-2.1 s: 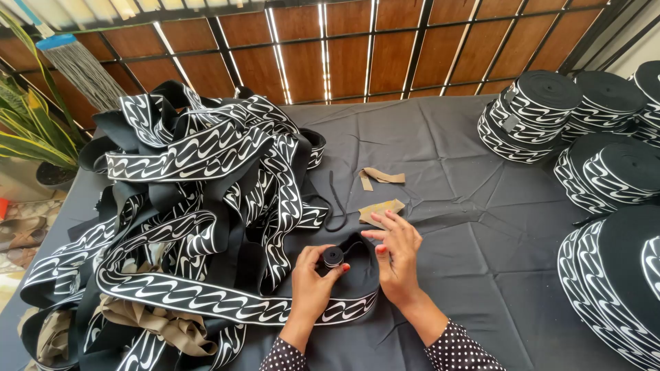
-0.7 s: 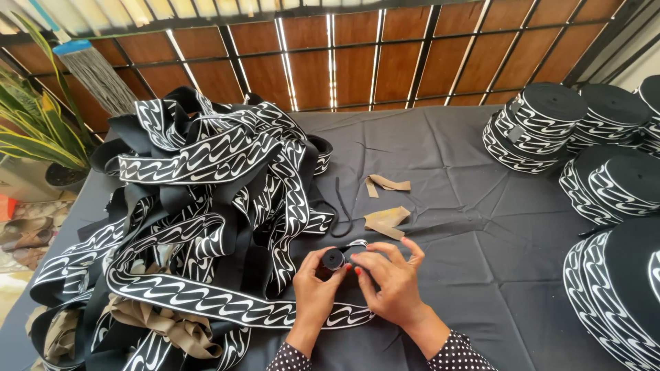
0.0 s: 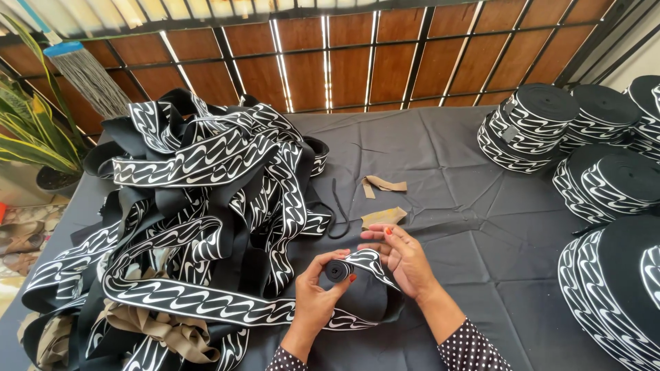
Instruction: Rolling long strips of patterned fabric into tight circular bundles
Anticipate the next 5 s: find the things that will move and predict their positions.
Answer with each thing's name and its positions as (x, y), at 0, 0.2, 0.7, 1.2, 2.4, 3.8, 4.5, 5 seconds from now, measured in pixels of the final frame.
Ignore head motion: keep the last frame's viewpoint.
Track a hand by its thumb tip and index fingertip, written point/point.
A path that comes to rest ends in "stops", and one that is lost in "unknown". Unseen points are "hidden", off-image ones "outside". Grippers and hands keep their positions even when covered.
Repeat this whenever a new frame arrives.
small roll of black-and-white patterned fabric strip: (336, 272) (340, 276) (339, 273) (339, 272) (344, 272) (352, 273) stops
right hand: (384, 231)/(371, 229) (385, 237)/(358, 243) (353, 267)/(346, 254) (353, 270)/(338, 257) (353, 277)/(340, 263) (358, 259)/(346, 259) (360, 273)/(346, 262) (355, 268)/(349, 256)

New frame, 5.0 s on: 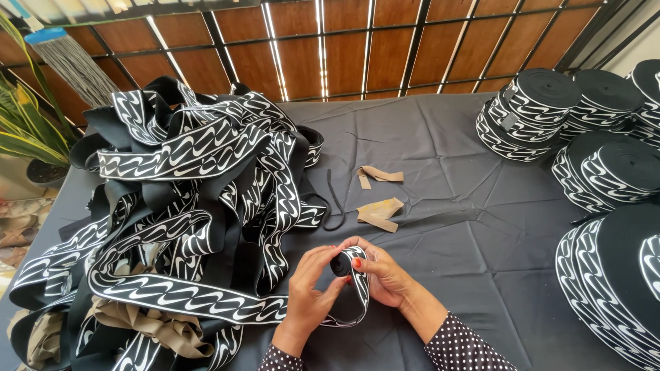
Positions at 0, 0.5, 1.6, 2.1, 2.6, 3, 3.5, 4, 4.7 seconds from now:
small roll of black-and-white patterned fabric strip: (343, 264) (351, 246) (364, 235) (355, 239) (350, 259) (348, 262) (346, 262) (349, 261) (350, 256)
left hand: (348, 274)/(341, 250) (339, 268)/(338, 242) (340, 261)/(349, 238) (342, 264)/(340, 239) (339, 270)/(338, 256) (357, 274)/(341, 255) (353, 275)/(340, 255) (349, 275)/(340, 254) (348, 271)/(340, 247)
right hand: (350, 262)/(344, 249) (360, 248)/(362, 241) (363, 243)/(376, 234) (352, 252)/(358, 231) (356, 271)/(351, 255) (375, 260)/(349, 246) (337, 291)/(346, 231) (343, 278)/(360, 244) (351, 267)/(347, 241)

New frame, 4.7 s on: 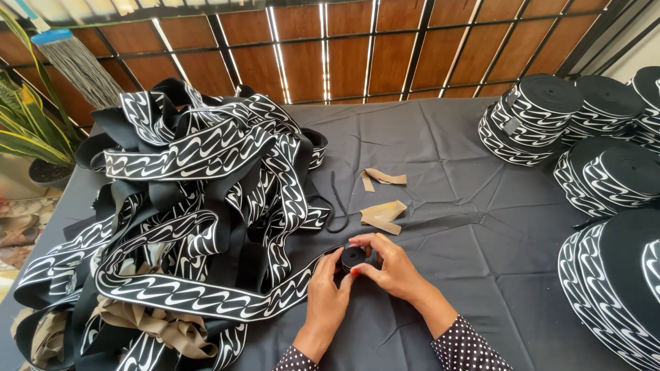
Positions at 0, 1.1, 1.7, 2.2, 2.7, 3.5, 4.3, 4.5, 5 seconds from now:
left hand: (351, 273)/(343, 249) (349, 276)/(339, 255) (352, 275)/(342, 259) (355, 275)/(340, 255) (357, 273)/(342, 255) (356, 280)/(343, 258) (356, 278)/(341, 255) (360, 280)/(342, 256) (356, 279)/(339, 262)

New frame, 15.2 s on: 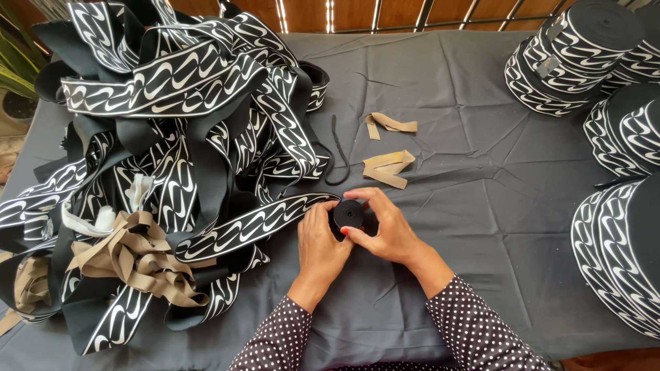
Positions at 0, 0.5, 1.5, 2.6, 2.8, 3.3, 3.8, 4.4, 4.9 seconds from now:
right hand: (343, 230)/(346, 195) (344, 246)/(341, 189) (347, 229)/(352, 181) (339, 240)/(340, 189) (336, 241)/(350, 182) (346, 228)/(351, 185) (352, 231)/(350, 182) (338, 237)/(352, 180) (350, 227)/(355, 179)

